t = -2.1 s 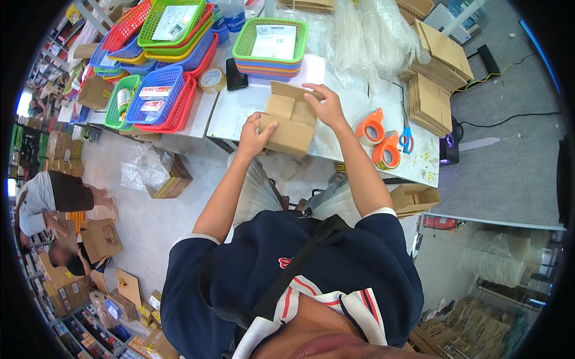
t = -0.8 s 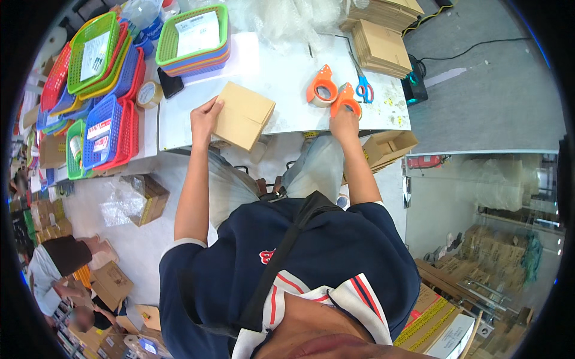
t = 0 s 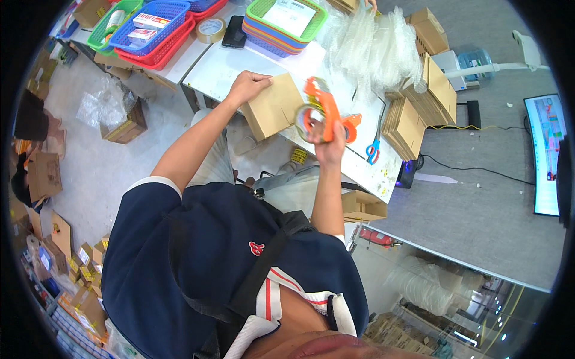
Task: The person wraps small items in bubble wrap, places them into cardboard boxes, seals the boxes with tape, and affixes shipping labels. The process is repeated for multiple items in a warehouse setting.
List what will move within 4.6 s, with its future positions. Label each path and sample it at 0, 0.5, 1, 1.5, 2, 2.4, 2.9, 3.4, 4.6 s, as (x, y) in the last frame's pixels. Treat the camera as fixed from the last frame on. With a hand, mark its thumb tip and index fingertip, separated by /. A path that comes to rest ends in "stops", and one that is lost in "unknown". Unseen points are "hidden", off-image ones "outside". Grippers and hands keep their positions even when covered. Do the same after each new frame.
orange dispenser with yellow fragile tape: (319, 112) (291, 103) (293, 104) (294, 105) (294, 113) (294, 110) stops
left hand: (270, 82)/(270, 80) (281, 71)/(275, 88) (277, 78)/(278, 83) (275, 80)/(275, 84) (276, 79)/(269, 84) (275, 75)/(266, 80) (272, 72)/(265, 78) (269, 72)/(262, 78) (275, 80)/(261, 85)
right hand: (336, 123)/(321, 118) (303, 110)/(296, 106) (302, 111)/(305, 90) (301, 112)/(303, 90) (296, 114)/(298, 94) (296, 109)/(296, 92) (301, 111)/(301, 91) (291, 98)/(292, 88) (293, 103)/(294, 92)

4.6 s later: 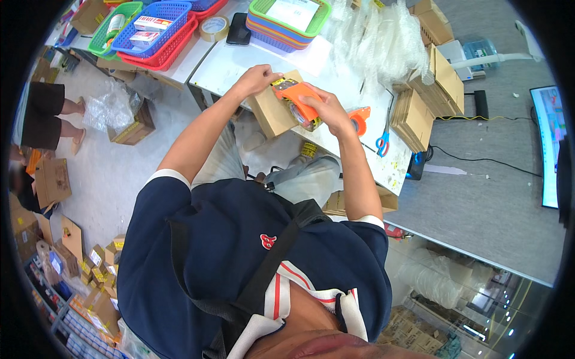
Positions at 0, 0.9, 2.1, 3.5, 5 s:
small cardboard box: (275, 106) (286, 105) (297, 100) (305, 89) (305, 89)
orange dispenser with yellow fragile tape: (300, 102) (318, 148) (290, 164) (331, 111) (348, 117)
white shipping label: (293, 12) hidden hidden (300, 12) (327, 117)
left hand: (281, 75)/(266, 81) (281, 77)/(262, 82) (286, 123)/(301, 92) (283, 26)/(277, 18) (297, 118)/(302, 109)
right hand: (300, 97)/(300, 86) (324, 150)/(321, 131) (295, 154)/(292, 147) (312, 123)/(330, 113) (332, 139)/(334, 132)

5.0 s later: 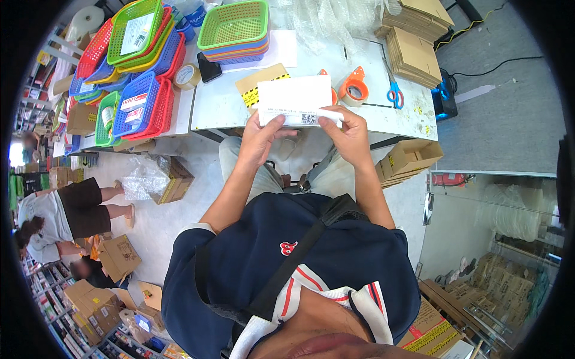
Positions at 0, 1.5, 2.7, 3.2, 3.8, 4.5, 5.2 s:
orange dispenser with clear tape: (353, 88) (353, 88) (353, 88) (353, 88) (354, 85) (364, 90) (315, 124)
white shipping label: (296, 101) (299, 114) (293, 103) (263, 98) (268, 91) (271, 91) (265, 84)
left hand: (280, 116)/(284, 105) (289, 130)/(293, 129) (285, 131)/(284, 128) (249, 98)/(245, 96) (272, 99)/(261, 79) (277, 97)/(261, 79) (286, 89)/(295, 100)
right hand: (322, 117)/(321, 110) (323, 107)/(317, 114) (304, 121)/(306, 127) (309, 101)/(317, 102) (342, 92)/(348, 97) (374, 94)/(363, 89) (328, 150)/(321, 134)

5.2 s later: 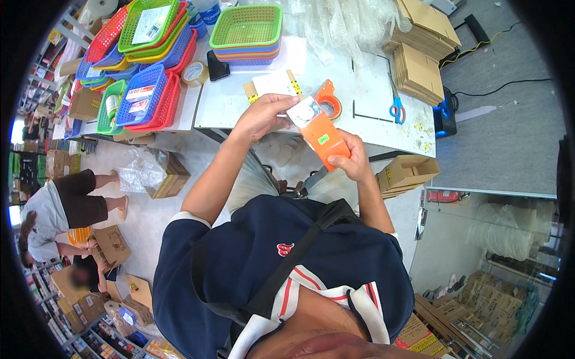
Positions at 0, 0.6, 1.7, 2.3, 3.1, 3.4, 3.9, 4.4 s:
small cardboard box: (272, 92) (272, 92) (272, 92) (272, 92) (273, 87) (276, 97) (282, 98) (280, 101)
orange dispenser with clear tape: (320, 133) (307, 138) (293, 75) (289, 78) (294, 87) (297, 97) (309, 130) (317, 145)
left hand: (295, 96)/(302, 108) (287, 105)/(289, 107) (277, 68)/(272, 68) (276, 71)/(274, 73) (288, 70)/(277, 73) (290, 74)/(274, 79) (290, 73)/(280, 74) (302, 113)/(308, 97)
right hand: (330, 159)/(324, 143) (311, 158)/(315, 148) (296, 96)/(294, 82) (296, 95)/(293, 85) (299, 94)/(293, 87) (303, 106)/(297, 94) (314, 143)/(310, 123) (318, 157)/(315, 137)

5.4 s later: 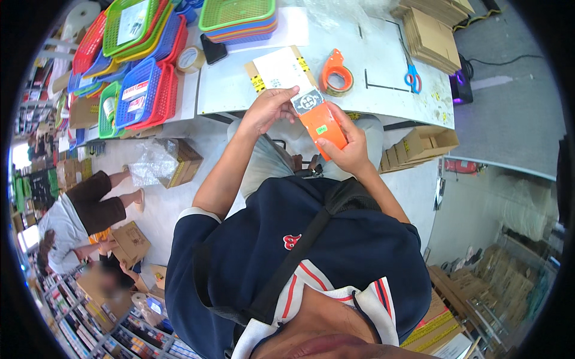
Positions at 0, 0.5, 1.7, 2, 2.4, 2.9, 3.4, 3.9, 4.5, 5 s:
orange dispenser with clear tape: (321, 124) (299, 120) (276, 78) (275, 79) (275, 81) (275, 82) (296, 114) (301, 120) (316, 143) (386, 98)
left hand: (297, 88)/(303, 100) (278, 90)/(280, 95) (262, 50)/(255, 54) (262, 51)/(256, 56) (264, 55)/(258, 60) (272, 57)/(265, 60) (271, 55)/(265, 59) (282, 81)/(287, 69) (293, 100)/(287, 69) (296, 66)/(280, 49)
right hand: (320, 140)/(328, 105) (303, 135)/(305, 98) (273, 81)/(278, 66) (272, 81)/(277, 66) (271, 81)/(276, 68) (273, 78)/(276, 68) (296, 111)/(295, 93) (304, 125)/(301, 101) (318, 124)/(312, 120) (380, 101)/(391, 83)

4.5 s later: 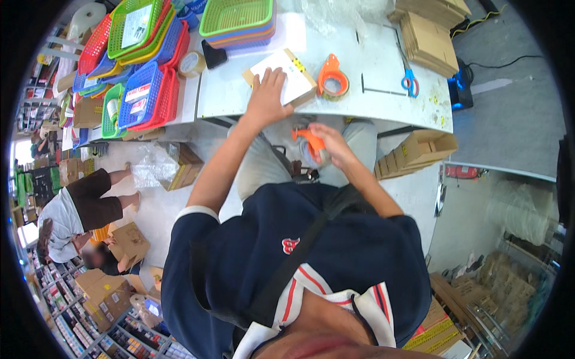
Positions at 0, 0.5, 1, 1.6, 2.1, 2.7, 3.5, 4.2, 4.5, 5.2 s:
small cardboard box: (280, 79) (279, 82) (271, 99) (222, 129) (157, 224) (150, 224) (165, 287) (119, 262) (117, 263) (171, 233)
orange dispenser with clear tape: (311, 145) (382, 101) (382, 92) stops
white shipping label: (283, 76) (283, 76) (283, 89) (234, 109) (159, 216) (152, 216) (165, 286) (120, 250) (118, 251) hidden
left hand: (289, 104)/(284, 73) (293, 70)/(278, 53) (259, 81)/(262, 76) (225, 135)/(224, 126) (173, 221)/(171, 229) (167, 221)/(165, 222) (181, 282)/(181, 283) (135, 259)/(128, 269) (134, 259)/(127, 268) (178, 246)/(177, 233)
right hand: (314, 127)/(308, 124) (376, 104)/(388, 86) (301, 105)/(311, 93) (272, 109)/(277, 90) (273, 116)/(264, 96) (277, 113)/(267, 97) (284, 108)/(276, 96) (282, 113)/(273, 100) stops

